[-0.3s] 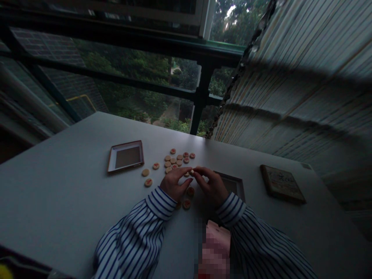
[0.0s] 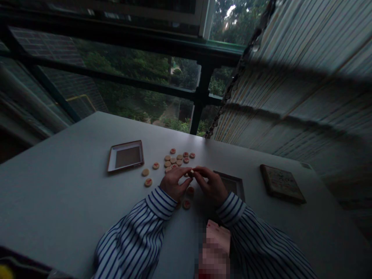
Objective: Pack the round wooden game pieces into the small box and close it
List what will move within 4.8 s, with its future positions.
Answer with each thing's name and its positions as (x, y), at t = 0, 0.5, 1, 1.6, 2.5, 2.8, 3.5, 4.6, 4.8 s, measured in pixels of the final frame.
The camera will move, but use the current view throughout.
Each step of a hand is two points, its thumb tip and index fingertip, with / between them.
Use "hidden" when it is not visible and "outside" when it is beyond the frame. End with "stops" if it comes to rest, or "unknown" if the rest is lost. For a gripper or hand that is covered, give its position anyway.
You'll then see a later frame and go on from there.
round wooden game piece: (191, 172) (192, 173) (190, 175) (191, 175) (204, 182) (215, 183) (218, 187) stops
left hand: (191, 178)/(193, 170) (191, 177)/(192, 170) (192, 177)/(191, 171) (193, 179)/(191, 173) (204, 185)/(202, 177) (217, 186)/(216, 179) (217, 192)/(218, 183) (217, 188)/(216, 184) (216, 188)/(216, 183)
right hand: (195, 175)/(191, 172) (197, 173)/(193, 170) (201, 169)/(198, 167) (221, 166)/(216, 163) (227, 180)/(223, 178) (232, 180)/(228, 179) (224, 188)/(222, 185) stops

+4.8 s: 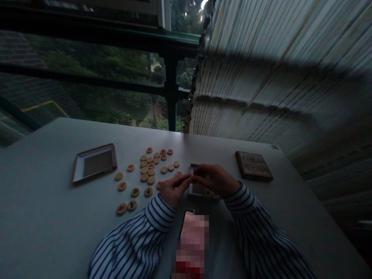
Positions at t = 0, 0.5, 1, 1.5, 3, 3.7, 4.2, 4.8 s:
round wooden game piece: (192, 177) (192, 178) (191, 178) (190, 180) (192, 178) (201, 188) hidden hidden
left hand: (191, 180)/(192, 175) (192, 182)/(192, 174) (190, 179)/(191, 176) (189, 179)/(188, 178) (189, 179)/(190, 176) (188, 187)/(191, 179) stops
right hand: (194, 178)/(193, 178) (194, 177)/(193, 178) (194, 178)/(193, 179) (192, 183)/(191, 181) (194, 184)/(193, 180) (203, 188)/(203, 187) (201, 190)/(203, 191) (202, 192)/(201, 191)

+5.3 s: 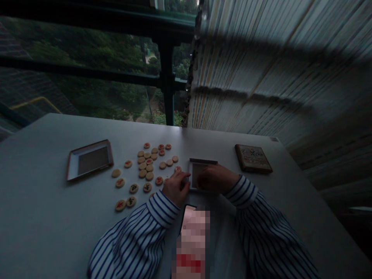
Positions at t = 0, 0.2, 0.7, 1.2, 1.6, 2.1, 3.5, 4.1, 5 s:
left hand: (187, 182)/(190, 175) (187, 183)/(190, 175) (187, 183)/(190, 175) (187, 182)/(190, 175) (187, 182)/(191, 175) (188, 181)/(190, 175) (146, 157)/(148, 153) (131, 165)/(134, 159) (132, 166)/(136, 160)
right hand: (202, 184)/(201, 186) (202, 185)/(200, 186) (202, 184)/(200, 187) (202, 184)/(199, 187) (202, 185)/(200, 187) (210, 177)/(208, 178) (201, 163)/(199, 161) (155, 175)/(156, 172) (149, 179)/(152, 178)

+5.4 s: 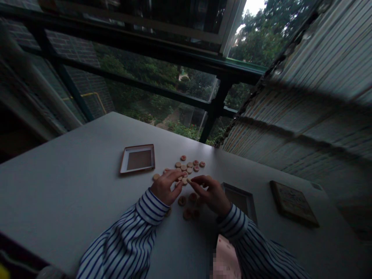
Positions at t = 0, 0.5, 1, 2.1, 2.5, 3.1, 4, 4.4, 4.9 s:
round wooden game piece: (189, 181) (190, 182) (189, 184) (189, 186) (190, 185) (211, 189) (226, 199) stops
left hand: (182, 182)/(187, 174) (187, 188)/(189, 177) (189, 189)/(191, 180) (190, 190)/(191, 182) (192, 191)/(194, 182) (214, 197)/(213, 186) (228, 205)/(231, 194) (229, 204)/(226, 195) (229, 202)/(225, 196)
right hand: (192, 183)/(191, 182) (194, 181)/(191, 182) (194, 182)/(191, 183) (200, 179)/(194, 185) (216, 182)/(208, 182) (239, 192)/(229, 188) (233, 200)/(231, 198) (232, 200)/(231, 199) (232, 201)/(229, 200)

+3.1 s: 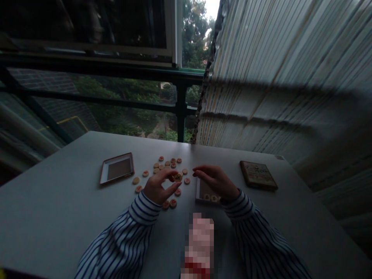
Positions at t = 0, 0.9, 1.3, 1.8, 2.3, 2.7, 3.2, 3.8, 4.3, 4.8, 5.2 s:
round wooden game piece: (178, 177) (195, 182) (195, 183) (195, 182) (195, 180) (194, 180) (195, 181) (199, 183) hidden hidden hidden
left hand: (179, 183)/(177, 173) (196, 188)/(197, 178) (197, 187)/(195, 180) (196, 184)/(194, 181) (195, 184)/(194, 179) (193, 181)/(193, 179) (193, 181)/(192, 179) (193, 185)/(194, 182) (193, 192)/(196, 186) stops
right hand: (196, 173)/(191, 172) (197, 182)/(198, 181) (197, 181)/(198, 182) (197, 183)/(196, 183) (196, 180)/(196, 180) (196, 184)/(193, 180) (196, 186)/(193, 182) (201, 187)/(200, 186) (201, 192)/(203, 193) stops

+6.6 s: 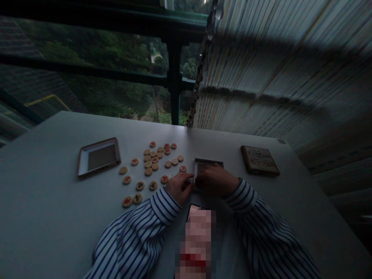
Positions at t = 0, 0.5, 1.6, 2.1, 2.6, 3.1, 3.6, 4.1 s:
left hand: (189, 185)/(195, 176) (189, 183)/(194, 175) (162, 156)/(160, 150) (155, 163)/(157, 155) (160, 167)/(163, 159) (160, 168)/(163, 159) (159, 167)/(163, 159) (164, 167)/(164, 158)
right hand: (200, 185)/(200, 186) (201, 183)/(201, 182) (208, 162)/(206, 162) (183, 164)/(181, 161) (168, 165)/(168, 164) (170, 167)/(168, 166) (168, 164)/(168, 164) (166, 163)/(166, 162)

